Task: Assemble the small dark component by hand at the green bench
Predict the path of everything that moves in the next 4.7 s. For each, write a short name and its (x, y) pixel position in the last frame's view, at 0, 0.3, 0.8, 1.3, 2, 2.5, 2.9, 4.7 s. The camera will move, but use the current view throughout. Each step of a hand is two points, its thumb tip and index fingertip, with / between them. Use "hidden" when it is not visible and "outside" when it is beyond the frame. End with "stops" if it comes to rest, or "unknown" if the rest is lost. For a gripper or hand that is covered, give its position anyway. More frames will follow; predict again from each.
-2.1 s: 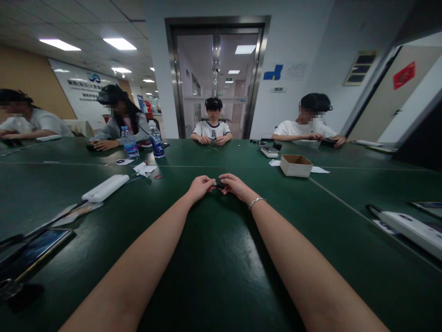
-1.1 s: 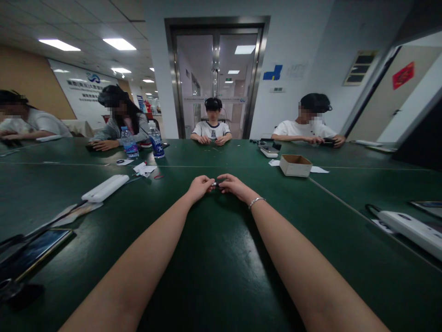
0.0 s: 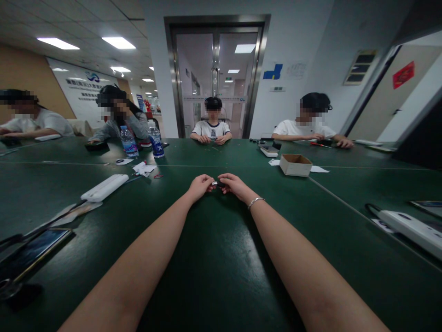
left hand: (215, 179)/(214, 182) (217, 181)/(215, 184) (215, 176)/(214, 188) (215, 178)/(215, 188) (214, 177)/(213, 190) (221, 182)/(211, 191) (222, 193)/(208, 202) (182, 207)/(181, 207)
right hand: (220, 180)/(218, 178) (221, 181)/(219, 178) (220, 181)/(218, 178) (220, 183)/(218, 179) (219, 184)/(217, 179) (214, 190)/(213, 183) (220, 195)/(222, 189) unknown

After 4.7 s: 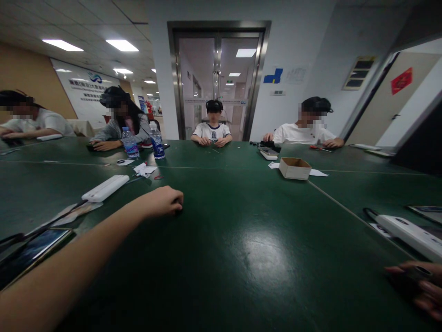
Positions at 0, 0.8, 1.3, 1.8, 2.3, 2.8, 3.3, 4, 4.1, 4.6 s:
left hand: (181, 208)/(181, 208) (221, 187)/(221, 187) (220, 189)/(218, 185) (218, 188)/(217, 184) (214, 179)/(212, 178) (217, 181)/(216, 180) (217, 181)/(214, 180) (216, 180)/(214, 181) (216, 179)/(214, 182) (214, 176)/(212, 184)

